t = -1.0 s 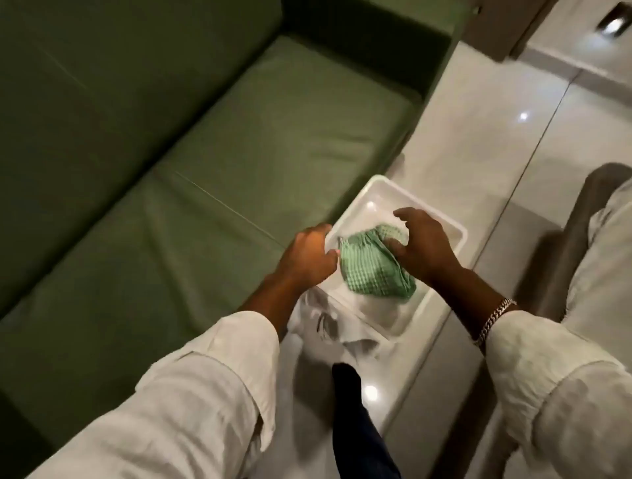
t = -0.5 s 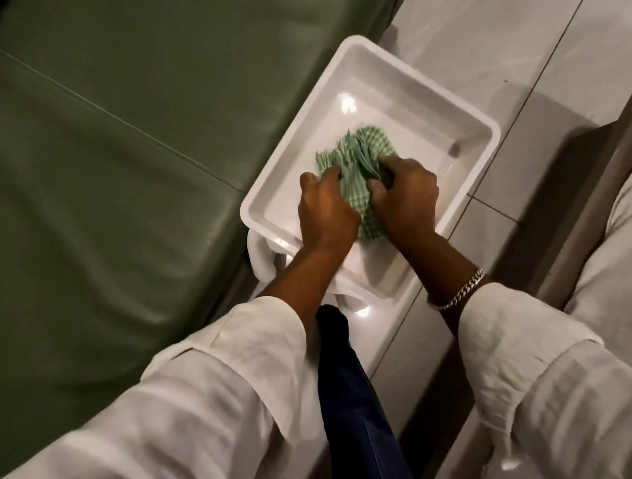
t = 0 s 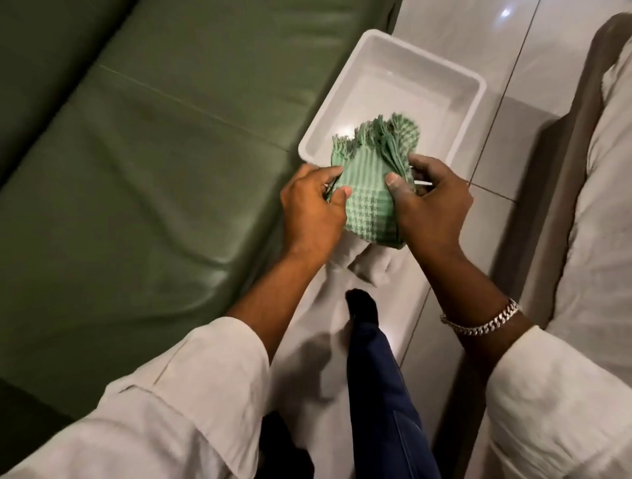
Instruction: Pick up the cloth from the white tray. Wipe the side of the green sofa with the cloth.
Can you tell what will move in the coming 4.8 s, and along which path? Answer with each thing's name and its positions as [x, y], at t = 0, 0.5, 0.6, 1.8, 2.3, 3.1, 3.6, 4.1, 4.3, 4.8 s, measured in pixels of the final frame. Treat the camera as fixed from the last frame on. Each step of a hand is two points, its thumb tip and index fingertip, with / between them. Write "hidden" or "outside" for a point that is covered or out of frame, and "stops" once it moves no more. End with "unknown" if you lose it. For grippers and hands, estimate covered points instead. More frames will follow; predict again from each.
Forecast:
green checkered cloth: [372, 183] [284, 354] [275, 365] [232, 354] [233, 357] [243, 335] [249, 324] [259, 300] [258, 308] [264, 292]
left hand: [347, 187]/[339, 166] [262, 367]/[267, 350] [254, 379]/[259, 364] [222, 365]/[228, 328] [227, 367]/[229, 327] [228, 352]/[238, 316] [240, 328]/[250, 291] [250, 320]/[254, 282] stops
right hand: [393, 176]/[406, 154] [299, 353]/[300, 343] [286, 365]/[286, 356] [227, 345]/[244, 330] [233, 351]/[248, 337] [244, 326]/[255, 315] [247, 315]/[261, 302] [252, 293]/[267, 276] [257, 299]/[270, 285] [259, 283]/[272, 266]

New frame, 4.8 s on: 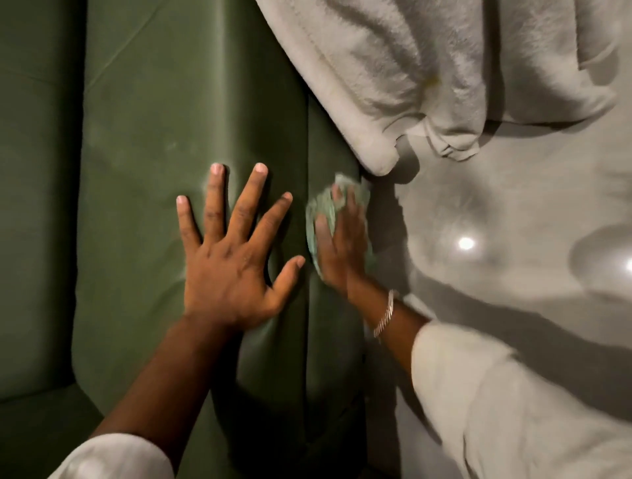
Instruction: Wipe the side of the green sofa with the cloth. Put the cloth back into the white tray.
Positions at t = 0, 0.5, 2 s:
green checkered cloth: [337, 224] [335, 182] hidden
right hand: [321, 214]/[339, 185] [318, 173]/[328, 150] unknown

